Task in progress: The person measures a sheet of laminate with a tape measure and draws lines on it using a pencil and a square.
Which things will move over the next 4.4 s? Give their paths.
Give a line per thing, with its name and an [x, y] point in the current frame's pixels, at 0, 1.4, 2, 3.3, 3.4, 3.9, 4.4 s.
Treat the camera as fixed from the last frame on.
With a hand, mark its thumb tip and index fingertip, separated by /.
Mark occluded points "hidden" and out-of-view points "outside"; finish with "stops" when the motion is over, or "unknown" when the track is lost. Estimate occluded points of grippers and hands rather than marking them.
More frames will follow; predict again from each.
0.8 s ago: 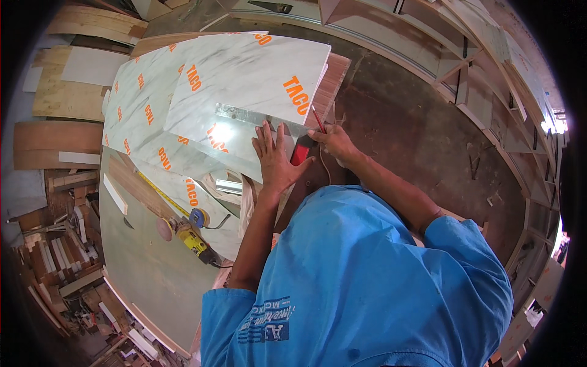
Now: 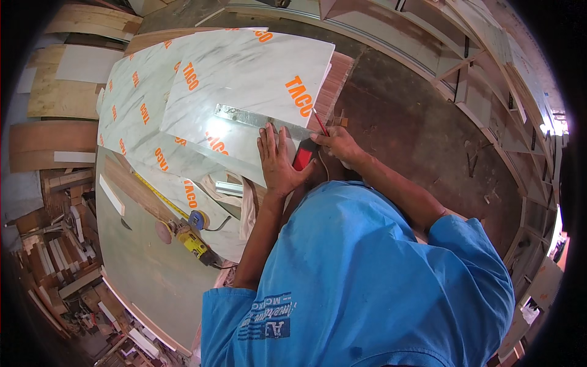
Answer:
metal try square with red and black handle: [273, 126] [270, 123] [267, 123] [270, 124] [273, 123] [286, 90] [287, 84]
red pencil: [320, 123] [282, 105] [309, 114] [335, 115] [332, 125] [343, 99] [347, 94]
left hand: [314, 159]/[281, 126] [314, 159]/[284, 126] [314, 157]/[285, 126] [314, 158]/[286, 127] [313, 158]/[286, 126] [326, 123]/[296, 91] [328, 116]/[298, 84]
right hand: [312, 137]/[315, 141] [277, 110]/[275, 109] [299, 120]/[302, 118] [325, 122]/[328, 126] [319, 130]/[324, 136] [322, 101]/[321, 109] [325, 95]/[324, 102]

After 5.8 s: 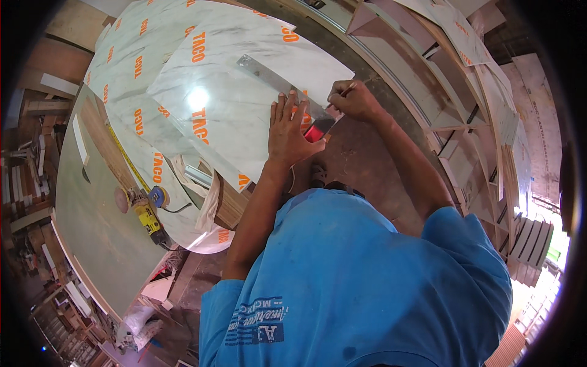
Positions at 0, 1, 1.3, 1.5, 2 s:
red pencil: [342, 95] [301, 72] [332, 98] [316, 88] [345, 109]
right hand: [332, 100]/[334, 104] [298, 78]/[300, 78] [324, 99]/[325, 99] [313, 92]/[313, 92] [340, 113]/[337, 113]

